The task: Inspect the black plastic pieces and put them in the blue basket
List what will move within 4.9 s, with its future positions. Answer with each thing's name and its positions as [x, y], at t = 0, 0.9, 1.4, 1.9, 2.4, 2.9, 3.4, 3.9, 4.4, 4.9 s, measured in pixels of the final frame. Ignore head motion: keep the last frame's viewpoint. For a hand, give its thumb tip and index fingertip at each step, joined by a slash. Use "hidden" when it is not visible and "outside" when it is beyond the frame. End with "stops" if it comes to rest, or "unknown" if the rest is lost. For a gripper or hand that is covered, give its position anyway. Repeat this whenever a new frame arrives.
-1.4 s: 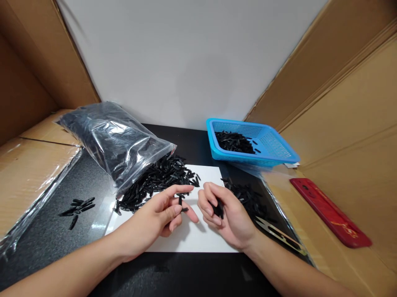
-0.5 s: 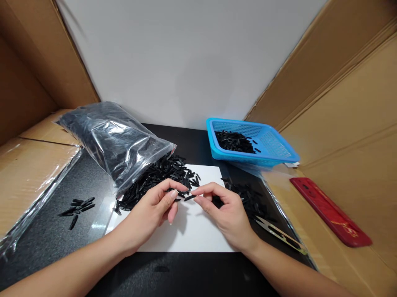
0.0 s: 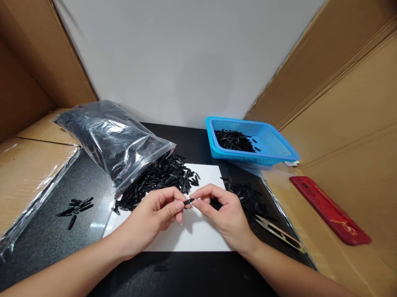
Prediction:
handful of black plastic pieces: [215, 204] [241, 186] [221, 209] [213, 205] [216, 202] [218, 208] [210, 214] [219, 205] [222, 208] [217, 213]
black plastic piece: [189, 201] [222, 193] hidden hidden hidden hidden hidden hidden hidden hidden
black plastic piece: hidden [183, 198] [187, 201] [187, 206] [191, 202] hidden hidden hidden hidden hidden
left hand: [191, 199]/[185, 211] [185, 194]/[191, 196] [188, 197]/[189, 193] [188, 200]/[192, 196] [182, 212]/[190, 191] [186, 200]/[188, 181] [183, 215]/[188, 177] [186, 202]/[183, 187] [185, 190]/[183, 192] [187, 197]/[183, 199]
right hand: [192, 201]/[190, 200] [220, 189]/[221, 195] [193, 205]/[188, 198] [189, 198]/[190, 207] [195, 193]/[202, 206] [204, 185]/[208, 202] [188, 210]/[180, 208] [195, 201]/[189, 202] [209, 190]/[208, 199] [193, 207]/[187, 202]

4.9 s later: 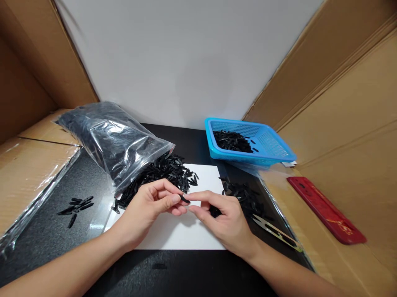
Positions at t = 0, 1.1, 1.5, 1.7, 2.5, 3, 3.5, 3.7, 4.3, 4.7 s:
handful of black plastic pieces: [215, 211] [218, 205] [215, 204] [213, 205] [217, 203] [219, 206] [245, 127] hidden hidden hidden
handful of black plastic pieces: hidden hidden hidden hidden hidden [166, 184] [155, 164] [159, 170] [176, 215] [177, 208]
black plastic piece: hidden [185, 201] [186, 199] [187, 202] [192, 206] [193, 208] hidden hidden hidden hidden
black plastic piece: hidden hidden hidden hidden hidden hidden hidden hidden [189, 199] [198, 196]
left hand: [185, 195]/[182, 197] [187, 199]/[186, 199] [188, 201]/[183, 198] [189, 202]/[183, 199] [180, 195]/[180, 188] [170, 178]/[170, 185] [159, 154]/[159, 160] [166, 160]/[166, 165] [200, 205]/[191, 213] [192, 200]/[190, 202]
right hand: [191, 205]/[185, 200] [206, 187]/[210, 197] [193, 199]/[188, 196] [191, 201]/[186, 201] [195, 202]/[194, 210] [196, 203]/[193, 208] [235, 124]/[236, 128] [234, 130]/[233, 132] [190, 199]/[187, 196] [197, 196]/[203, 195]

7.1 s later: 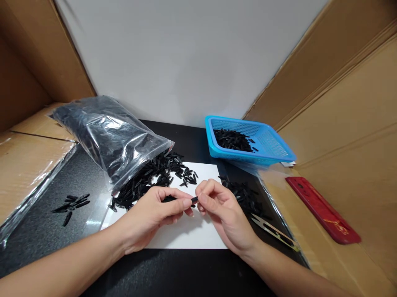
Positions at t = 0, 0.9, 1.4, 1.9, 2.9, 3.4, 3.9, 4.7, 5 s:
handful of black plastic pieces: [169, 200] [170, 204] [171, 206] [170, 202] [166, 197] [167, 198] [176, 209] stops
black plastic piece: [192, 205] [190, 204] [193, 206] [198, 202] [189, 198] [191, 198] [195, 198] hidden hidden
left hand: [196, 201]/[195, 207] [192, 205]/[191, 213] [194, 206]/[193, 217] [196, 204]/[191, 215] [188, 195]/[189, 191] [193, 197]/[186, 198] [189, 194]/[190, 197] [199, 214]/[193, 218] [205, 217]/[197, 218]
right hand: [198, 194]/[206, 207] [197, 207]/[189, 213] [203, 204]/[199, 218] [230, 191]/[240, 212] [200, 196]/[199, 191] [194, 198]/[191, 198] [199, 191]/[204, 205] [188, 207]/[180, 204] [192, 203]/[189, 206]

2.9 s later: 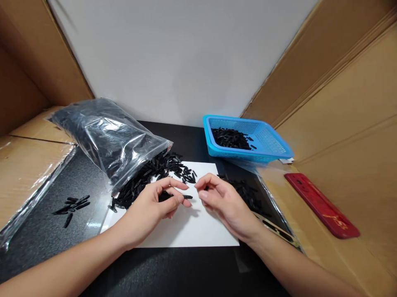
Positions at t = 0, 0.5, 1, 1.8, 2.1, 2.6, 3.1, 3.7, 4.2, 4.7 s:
handful of black plastic pieces: [164, 196] [166, 198] [175, 208] [175, 207] [177, 208] [173, 215] [174, 213] [177, 202] [176, 204] [169, 194]
left hand: [186, 194]/[188, 190] [191, 196]/[185, 197] [187, 193]/[188, 196] [198, 212]/[192, 216] [203, 215]/[195, 216] [187, 186]/[187, 212] [195, 197]/[183, 211] [189, 201]/[194, 191] [188, 197]/[192, 191] [189, 195]/[183, 193]
right hand: [198, 195]/[197, 189] [192, 196]/[190, 197] [197, 190]/[203, 203] [186, 206]/[179, 203] [190, 202]/[188, 204] [195, 193]/[199, 199] [192, 195]/[189, 194] [188, 200]/[188, 201] [193, 195]/[190, 201] [195, 196]/[189, 193]

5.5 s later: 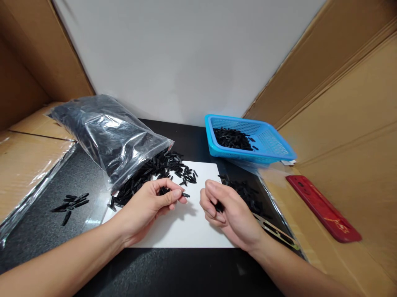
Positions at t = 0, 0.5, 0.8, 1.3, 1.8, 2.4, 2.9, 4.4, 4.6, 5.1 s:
handful of black plastic pieces: [163, 192] [166, 201] [169, 198] [168, 202] [166, 201] [172, 204] [168, 198] [167, 208] stops
small bunch of black plastic pieces: [219, 206] [219, 201] [220, 201] [222, 200] [218, 203] [222, 199] [222, 197] [217, 201] stops
left hand: [189, 190]/[181, 195] [186, 187]/[188, 189] [187, 189]/[189, 184] [192, 190]/[186, 198] [192, 193]/[184, 205] [187, 191]/[188, 193] [193, 193]/[182, 203] [188, 189]/[192, 194] [187, 191]/[192, 188] [185, 198]/[191, 187]
right hand: [205, 185]/[212, 202] [196, 196]/[192, 196] [198, 192]/[196, 197] [199, 189]/[204, 200] [194, 200]/[191, 196] [198, 195]/[196, 198] [202, 188]/[206, 199] [209, 183]/[208, 198] [195, 193]/[198, 197] [194, 195]/[188, 197]

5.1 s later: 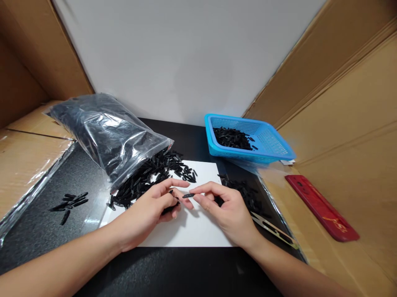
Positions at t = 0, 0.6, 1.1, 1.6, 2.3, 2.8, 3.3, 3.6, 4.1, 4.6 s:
handful of black plastic pieces: [169, 207] [172, 204] [169, 200] [172, 206] [170, 204] [172, 206] [169, 201] [173, 197] [170, 196] [170, 199]
black plastic piece: hidden [188, 197] [189, 200] [188, 203] [188, 204] [192, 205] [192, 201] [194, 196] [201, 194] hidden
left hand: [184, 198]/[190, 187] [189, 194]/[188, 204] [195, 201]/[187, 212] [192, 205]/[188, 213] [193, 204]/[188, 215] [194, 209]/[189, 217] [194, 199]/[187, 212] [188, 200]/[191, 198] [193, 192]/[185, 200] [195, 195]/[181, 202]
right hand: [194, 195]/[188, 196] [194, 197]/[188, 198] [196, 200]/[189, 202] [196, 205]/[193, 210] [198, 204]/[191, 207] [201, 200]/[195, 210] [197, 202]/[186, 198] [197, 196]/[188, 194] [205, 189]/[202, 196] [189, 203]/[184, 204]

